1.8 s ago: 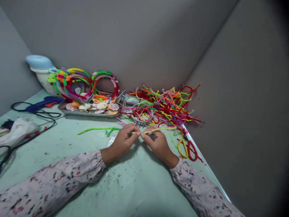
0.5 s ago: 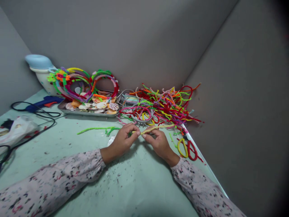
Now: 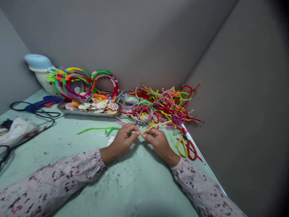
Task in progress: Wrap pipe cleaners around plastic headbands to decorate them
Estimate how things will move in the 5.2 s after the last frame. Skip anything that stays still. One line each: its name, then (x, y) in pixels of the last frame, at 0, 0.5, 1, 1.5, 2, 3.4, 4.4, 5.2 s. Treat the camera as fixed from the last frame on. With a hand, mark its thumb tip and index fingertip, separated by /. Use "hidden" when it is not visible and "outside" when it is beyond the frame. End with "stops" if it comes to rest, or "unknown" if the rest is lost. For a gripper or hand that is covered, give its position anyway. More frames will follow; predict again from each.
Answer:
pale yellow pipe cleaner: (149, 128) (148, 124) (147, 125) (147, 125) (145, 124) (141, 133) (142, 133) (144, 137)

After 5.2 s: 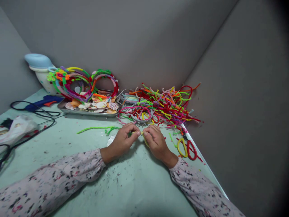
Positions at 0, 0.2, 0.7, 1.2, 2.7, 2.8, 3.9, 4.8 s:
pale yellow pipe cleaner: (144, 137) (143, 135) (146, 142) (147, 142) (146, 145) (146, 145) (146, 143) (150, 139)
right hand: (145, 132)/(143, 136) (145, 132)/(143, 136) (145, 132)/(144, 138) (146, 131)/(145, 138) (147, 131)/(146, 133) (147, 131)/(146, 134) (146, 133)/(144, 130) (143, 134)/(143, 133)

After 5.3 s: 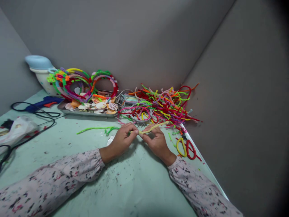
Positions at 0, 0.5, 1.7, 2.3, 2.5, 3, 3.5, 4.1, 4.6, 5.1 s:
pale yellow pipe cleaner: (149, 130) (147, 127) (145, 124) (144, 124) (143, 124) (143, 124) (141, 126) stops

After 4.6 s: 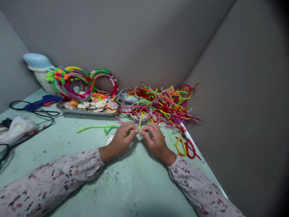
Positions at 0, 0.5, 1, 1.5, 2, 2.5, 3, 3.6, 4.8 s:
pale yellow pipe cleaner: (140, 126) (140, 127) (141, 131) (141, 132) (142, 133) (143, 137) (142, 137) (141, 138) (148, 138)

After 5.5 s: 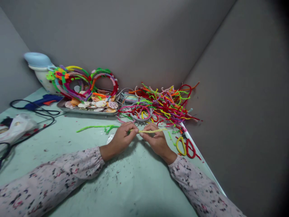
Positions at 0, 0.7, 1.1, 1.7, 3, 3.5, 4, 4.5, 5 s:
pale yellow pipe cleaner: (149, 131) (148, 129) (148, 129) (148, 127) (146, 124) (145, 124) (145, 124) stops

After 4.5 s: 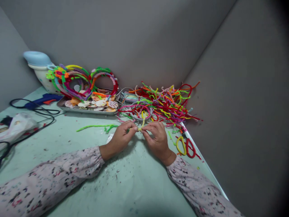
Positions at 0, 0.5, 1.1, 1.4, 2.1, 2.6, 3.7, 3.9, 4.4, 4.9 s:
pale yellow pipe cleaner: (143, 124) (143, 125) (140, 129) (140, 130) (140, 129) (141, 131) (143, 138) (143, 138) (143, 139) (143, 142)
right hand: (143, 131)/(142, 129) (143, 131)/(142, 129) (143, 131)/(143, 131) (145, 130)/(143, 130) (145, 129)/(144, 132) (146, 129)/(144, 133) (145, 129)/(144, 135) (145, 129)/(145, 134) (144, 130)/(144, 136) (144, 130)/(144, 137)

